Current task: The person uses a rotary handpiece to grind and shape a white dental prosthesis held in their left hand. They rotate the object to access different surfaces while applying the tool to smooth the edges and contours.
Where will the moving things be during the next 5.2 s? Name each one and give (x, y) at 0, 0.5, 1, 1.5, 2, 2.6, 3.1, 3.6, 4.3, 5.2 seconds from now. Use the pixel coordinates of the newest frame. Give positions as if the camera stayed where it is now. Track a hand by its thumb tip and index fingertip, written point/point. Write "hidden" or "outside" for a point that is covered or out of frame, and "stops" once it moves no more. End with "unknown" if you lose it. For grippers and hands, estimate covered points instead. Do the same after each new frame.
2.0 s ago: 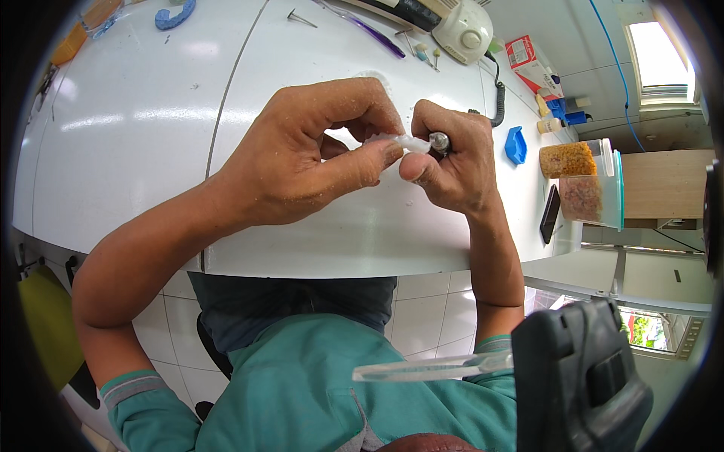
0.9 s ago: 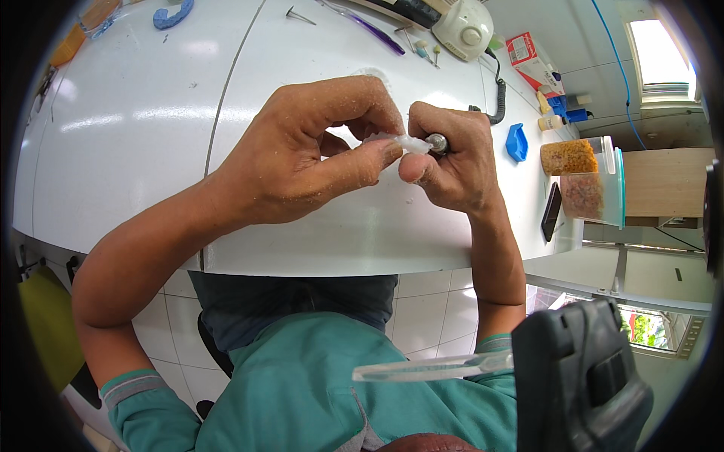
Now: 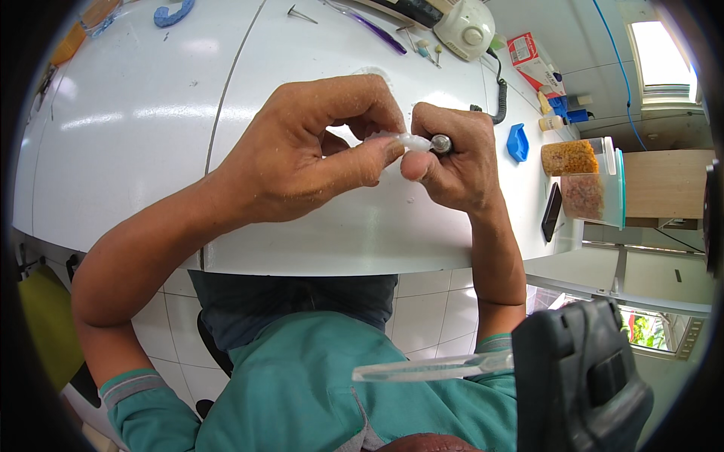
left hand: (387, 150)/(391, 145) (388, 151)/(391, 146) (388, 151)/(391, 145) (384, 149)/(390, 144) (389, 150)/(389, 143) (389, 150)/(390, 146) (401, 145)/(395, 149) (402, 142)/(398, 144) (403, 137)/(402, 139) (400, 124)/(387, 145)
right hand: (381, 187)/(425, 152) (378, 186)/(424, 152) (379, 183)/(424, 152) (379, 182)/(425, 149) (380, 179)/(423, 152) (377, 177)/(427, 150) (379, 175)/(429, 151) (382, 177)/(431, 152) (381, 172)/(431, 150) (374, 152)/(431, 141)

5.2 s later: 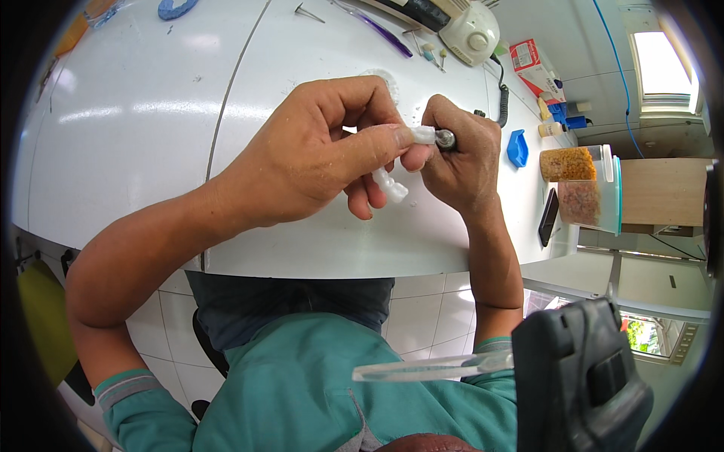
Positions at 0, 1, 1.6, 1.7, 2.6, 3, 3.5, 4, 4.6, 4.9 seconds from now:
left hand: (410, 129)/(395, 149) (408, 136)/(392, 153) (411, 131)/(392, 148) (410, 131)/(392, 149) (410, 133)/(394, 149) (407, 134)/(394, 146) (410, 135)/(396, 148) (396, 141)/(404, 131) (387, 145)/(409, 136) (386, 146)/(403, 137)
right hand: (381, 155)/(436, 145) (383, 146)/(431, 146) (382, 147)/(428, 147) (381, 147)/(429, 147) (388, 143)/(432, 147) (385, 146)/(426, 149) (388, 146)/(431, 150) (386, 168)/(444, 149) (380, 183)/(424, 151) (378, 180)/(423, 151)

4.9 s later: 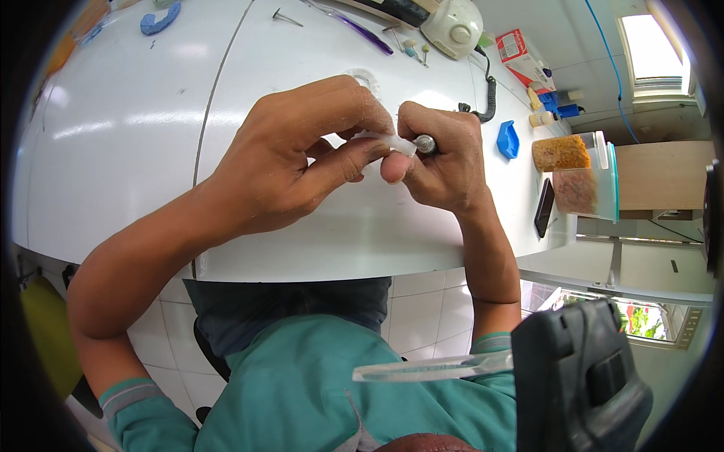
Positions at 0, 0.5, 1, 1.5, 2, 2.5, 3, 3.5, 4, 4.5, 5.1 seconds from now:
translucent white dental arch: (396, 142) (397, 143) (390, 140) (374, 128) (375, 125) (378, 114) (380, 129) (391, 136) (400, 147) (402, 151) (402, 154)
black rotary handpiece: (425, 144) (426, 144) (429, 140) (446, 136) (457, 162) (460, 156) (466, 161) (432, 140) (429, 148) stops
left hand: (366, 145)/(382, 135) (372, 148)/(385, 139) (370, 150)/(381, 137) (360, 137)/(371, 124) (362, 133)/(364, 125) (370, 129)/(364, 125) (374, 137)/(376, 127) (384, 150)/(388, 138) (388, 160)/(396, 147) (394, 166)/(400, 146) (394, 169)/(402, 151)
right hand: (361, 179)/(407, 148) (361, 179)/(411, 149) (366, 179)/(421, 147) (376, 162)/(424, 141) (407, 126)/(405, 124) (410, 130)/(412, 114) (411, 127)/(417, 126) (363, 195)/(420, 144) (364, 174)/(416, 147) (404, 209)/(420, 149) (395, 196)/(417, 150)

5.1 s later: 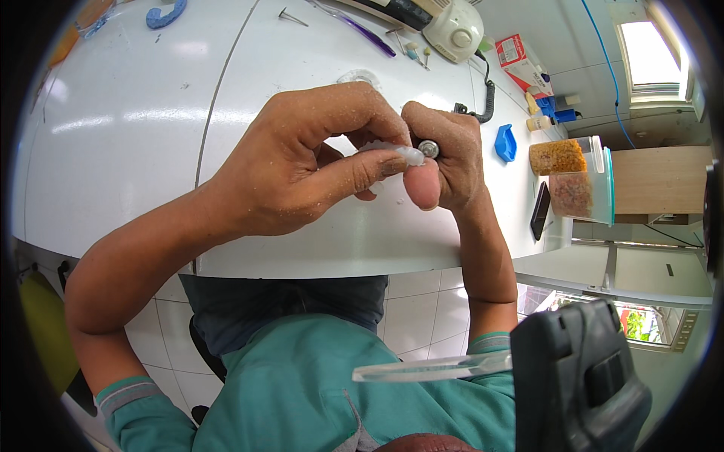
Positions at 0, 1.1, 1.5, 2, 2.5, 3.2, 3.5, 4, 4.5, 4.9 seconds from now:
translucent white dental arch: (404, 151) (400, 146) (399, 144) (399, 142) stops
left hand: (396, 166)/(404, 149) (390, 161)/(397, 144) (387, 158)/(392, 146) (389, 156)/(392, 144) (387, 156)/(394, 143) (388, 154)/(396, 141) (386, 150)/(394, 141) stops
right hand: (397, 192)/(416, 149) (387, 178)/(413, 150) (384, 181)/(412, 148) (386, 179)/(411, 149) (387, 179)/(412, 149) (390, 183)/(412, 148) (389, 182)/(413, 147) (391, 186)/(415, 147) (394, 186)/(417, 147) (397, 187)/(418, 150)

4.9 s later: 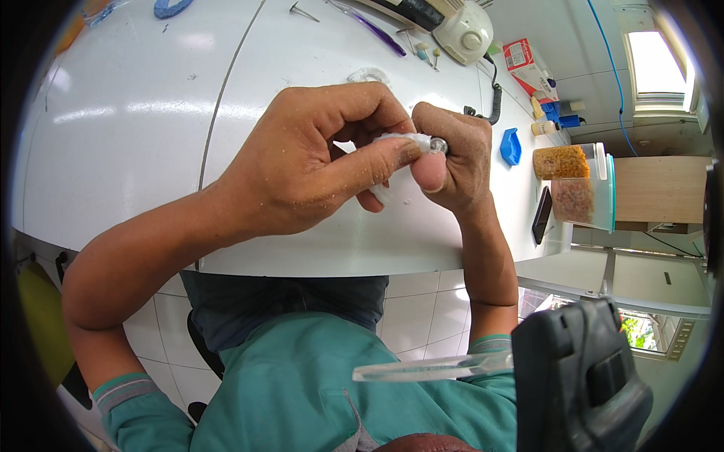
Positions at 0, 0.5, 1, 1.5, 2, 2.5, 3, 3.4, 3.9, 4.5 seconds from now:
translucent white dental arch: (414, 139) (343, 110) (352, 114) (341, 122) (347, 116) (352, 115) (335, 121) (346, 117) (338, 120) (354, 117)
black rotary handpiece: (439, 146) (520, 142) (467, 130) (457, 116) (451, 123) (420, 134) (469, 122) (445, 124) (422, 106) (426, 115)
left hand: (405, 148)/(409, 144) (368, 72)/(364, 82) (362, 101)/(355, 106) (351, 107)/(348, 114) (355, 123)/(351, 124) (358, 125)/(355, 124) (349, 114)/(345, 122) (357, 117)/(356, 118) (350, 122)/(347, 116) (350, 117)/(347, 116)
right hand: (409, 188)/(427, 151) (523, 191)/(503, 93) (446, 112)/(439, 116) (423, 124)/(444, 131) (391, 125)/(401, 101) (376, 127)/(385, 119) (420, 101)/(425, 112) (420, 110)/(433, 107) (419, 122)/(419, 91) (405, 116)/(419, 117)

